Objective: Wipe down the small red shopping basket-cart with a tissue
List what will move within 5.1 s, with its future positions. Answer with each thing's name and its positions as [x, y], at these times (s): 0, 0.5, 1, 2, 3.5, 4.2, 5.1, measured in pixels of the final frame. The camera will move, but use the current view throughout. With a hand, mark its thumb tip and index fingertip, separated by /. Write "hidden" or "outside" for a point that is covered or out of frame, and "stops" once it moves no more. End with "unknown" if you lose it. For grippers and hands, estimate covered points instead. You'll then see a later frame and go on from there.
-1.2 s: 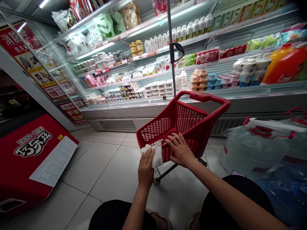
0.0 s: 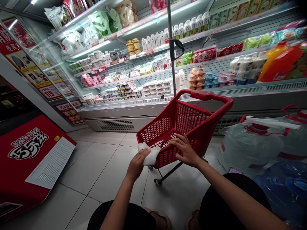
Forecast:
small red shopping cart: [175, 132] [173, 136] [169, 136] [166, 133] [162, 134] [162, 134] [163, 137]
white tissue: [149, 154] [158, 168] [143, 157] [163, 157] [171, 160] [166, 169] [180, 149]
left hand: [144, 157]/[151, 151] [151, 173]/[159, 165] [136, 162]/[143, 151] [163, 163]/[168, 152] [166, 161]/[167, 148] [154, 160]/[155, 152] [151, 163]/[152, 155]
right hand: [178, 154]/[169, 144] [182, 152]/[175, 148] [167, 177]/[161, 159] [168, 168]/[168, 147] [174, 168]/[167, 147] unknown

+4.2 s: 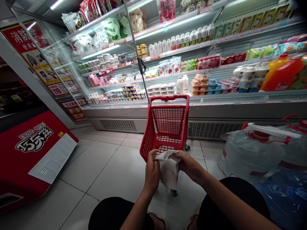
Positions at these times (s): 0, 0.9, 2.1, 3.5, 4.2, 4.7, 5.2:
small red shopping cart: [166, 135] [166, 137] [166, 136] [162, 136] [161, 135] [158, 134] [158, 136]
white tissue: [168, 167] [183, 149] [182, 165] [192, 150] [192, 148] [194, 144] [198, 146]
left hand: [158, 158]/[159, 151] [153, 162]/[155, 154] [157, 160]/[159, 153] [161, 162]/[165, 152] [158, 157]/[161, 148] [168, 157]/[171, 149] [169, 155]/[168, 141]

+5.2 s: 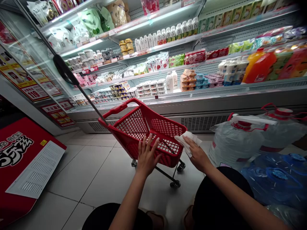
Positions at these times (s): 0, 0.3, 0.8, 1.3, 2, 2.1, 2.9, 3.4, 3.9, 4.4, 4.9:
small red shopping cart: [149, 135] [148, 136] [149, 136] [153, 136] [155, 135] [155, 135] [155, 136] [156, 137] [156, 136] [155, 135] [153, 135]
white tissue: [189, 142] [173, 151] [182, 146] [203, 141] [155, 141] [147, 145] [169, 136] [153, 140] [150, 142] [153, 142] [173, 138]
left hand: [161, 154]/[159, 140] [161, 152]/[161, 139] [146, 148]/[149, 136] [152, 148]/[156, 135] [142, 145]/[141, 133] [141, 145]/[139, 132] [140, 147]/[138, 133] [137, 146]/[136, 133] [139, 147]/[141, 135] [139, 148]/[141, 137] [145, 148]/[146, 134]
right hand: [186, 150]/[181, 138] [176, 159]/[170, 145] [183, 153]/[177, 139] [198, 147]/[197, 134] [158, 149]/[153, 136] [149, 155]/[142, 142] [166, 141]/[161, 134] [154, 146]/[148, 136] [150, 149]/[145, 137] [155, 149]/[149, 137] [170, 144]/[169, 133]

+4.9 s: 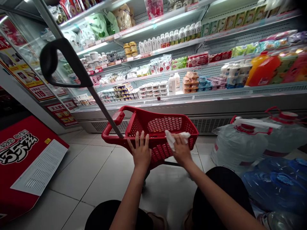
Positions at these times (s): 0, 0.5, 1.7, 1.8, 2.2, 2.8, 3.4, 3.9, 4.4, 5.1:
small red shopping cart: [155, 135] [155, 136] [148, 135] [148, 135] [149, 136] [148, 137] [151, 144] [149, 144] [154, 147] [157, 147]
white tissue: [176, 139] [193, 135] [190, 139] [189, 142] [176, 159] [168, 160] [172, 165] [151, 181] [169, 144] [176, 144]
left hand: [148, 148]/[149, 135] [151, 148]/[153, 136] [161, 145]/[156, 141] [161, 145]/[156, 141] [150, 145]/[145, 136] [151, 146]/[145, 138] [139, 156]/[139, 142] [136, 162]/[137, 151] [135, 164]/[138, 153] [142, 162]/[142, 154]
right hand: [173, 145]/[172, 134] [190, 141]/[190, 131] [193, 144]/[184, 137] [189, 148]/[181, 142] [181, 165]/[168, 156] [174, 167]/[158, 159] [180, 166]/[166, 161] [156, 188]/[143, 186] [172, 152]/[160, 145] [177, 151]/[165, 141]

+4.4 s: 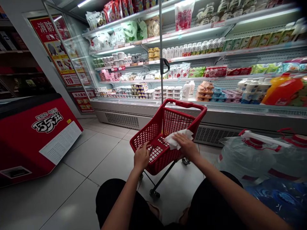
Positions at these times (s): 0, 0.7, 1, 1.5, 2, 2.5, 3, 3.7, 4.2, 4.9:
white tissue: [178, 139] [185, 139] [167, 151] [182, 141] [191, 142] [188, 142] [187, 142] [184, 140] [179, 138] [177, 140]
left hand: [146, 150]/[149, 142] [153, 149]/[153, 144] [162, 155]/[155, 141] [172, 144]/[164, 133] [173, 148]/[169, 137] [174, 150]/[173, 141] [172, 150]/[172, 141] [170, 146]/[169, 135] [171, 146]/[169, 130] [161, 148]/[154, 133]
right hand: [180, 146]/[170, 138] [185, 146]/[175, 135] [170, 157]/[161, 150] [177, 149]/[169, 141] [197, 148]/[185, 137] [193, 147]/[182, 138] [193, 147]/[181, 139] [190, 144]/[179, 138] [180, 143]/[169, 136] [181, 148]/[169, 138]

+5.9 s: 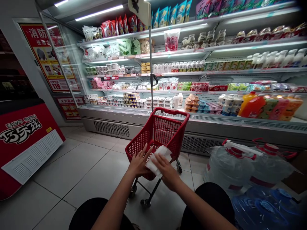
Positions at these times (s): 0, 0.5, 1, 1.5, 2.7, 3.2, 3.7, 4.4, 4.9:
white tissue: [159, 160] [166, 156] [172, 161] [169, 167] [178, 160] [179, 157] [187, 153] [179, 148] [162, 147]
left hand: [151, 170]/[152, 148] [146, 167]/[149, 152] [148, 168]/[153, 153] [157, 172]/[160, 154] [160, 163]/[164, 147] [156, 161]/[161, 145] [143, 152]/[150, 139] stops
right hand: [166, 172]/[152, 159] [171, 168]/[159, 154] [177, 172]/[166, 159] [170, 176]/[160, 161] [177, 169]/[170, 156] [176, 166]/[170, 152] [186, 161]/[184, 149] [173, 153]/[171, 142] [160, 153]/[156, 142]

